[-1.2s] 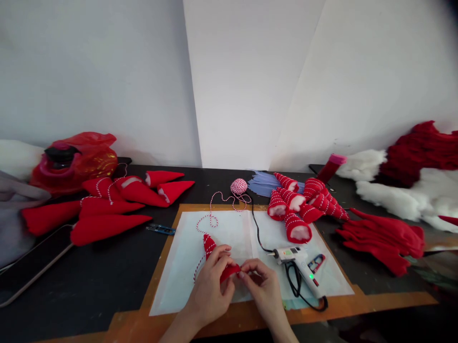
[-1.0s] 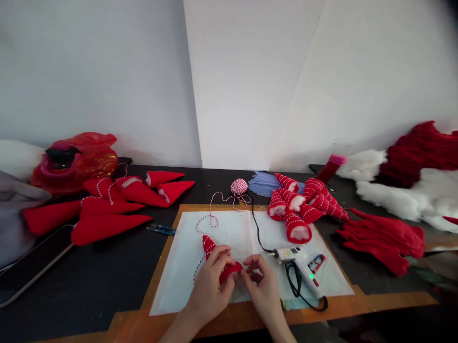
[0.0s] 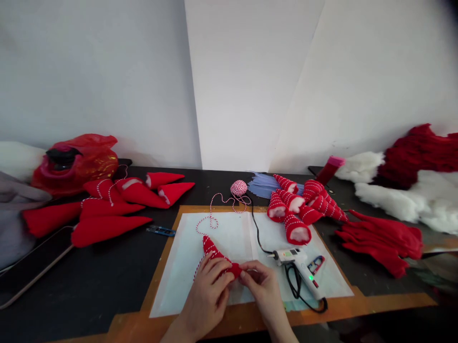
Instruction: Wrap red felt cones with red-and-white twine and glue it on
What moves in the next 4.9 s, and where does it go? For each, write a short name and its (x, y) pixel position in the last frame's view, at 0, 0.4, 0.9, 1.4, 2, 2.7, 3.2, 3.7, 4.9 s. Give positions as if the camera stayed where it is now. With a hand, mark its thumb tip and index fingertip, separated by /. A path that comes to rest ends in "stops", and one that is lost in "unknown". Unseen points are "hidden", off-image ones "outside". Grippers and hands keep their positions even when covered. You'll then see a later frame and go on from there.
small thread snips: hidden hidden hidden hidden (260, 288) (265, 283) (256, 286) (248, 286) (242, 280)
left hand: (222, 284)/(237, 281) (232, 302)/(239, 282) (228, 274)/(236, 273) (229, 269)/(234, 272) (232, 266)/(236, 270) (233, 268)/(236, 272) (231, 272)/(236, 274) (231, 277)/(238, 277) (229, 267)/(231, 274)
right hand: (240, 273)/(238, 269) (250, 269)/(242, 269) (237, 273)/(234, 271) (238, 270)/(237, 261) (273, 278)/(268, 268) (266, 291)/(262, 275) (255, 288)/(247, 284) (248, 286)/(242, 275) (243, 286)/(239, 269)

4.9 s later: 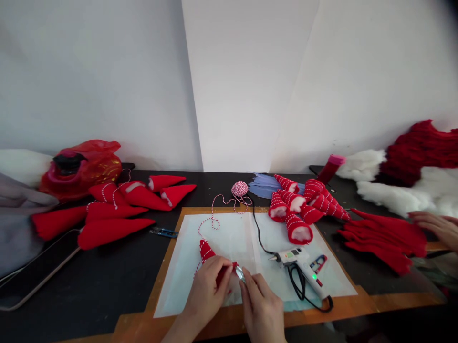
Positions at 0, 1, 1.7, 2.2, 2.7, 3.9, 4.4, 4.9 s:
small thread snips: (244, 279) (246, 280) (246, 283) (269, 316) (255, 277) (262, 284) stops
left hand: (230, 267)/(233, 273) (228, 263)/(233, 268) (228, 279)/(236, 276) (219, 289)/(229, 283) (217, 285)/(226, 279) (211, 308)/(216, 285) (215, 294)/(226, 294) (224, 288)/(224, 291)
right hand: (245, 286)/(241, 269) (251, 289)/(245, 274) (250, 293)/(245, 275) (269, 321)/(259, 300) (257, 283)/(253, 271) (237, 292)/(225, 287) (242, 286)/(238, 286) (245, 287)/(232, 286)

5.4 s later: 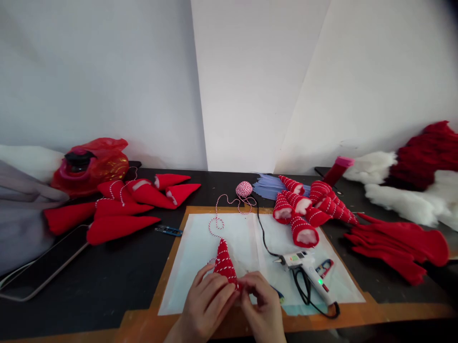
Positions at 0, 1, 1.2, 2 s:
left hand: (231, 289)/(236, 288) (229, 298)/(235, 306) (225, 298)/(234, 303) (218, 311)/(225, 310)
right hand: (244, 288)/(235, 288) (248, 295)/(236, 291) (245, 295)/(237, 282) (247, 300)/(244, 280)

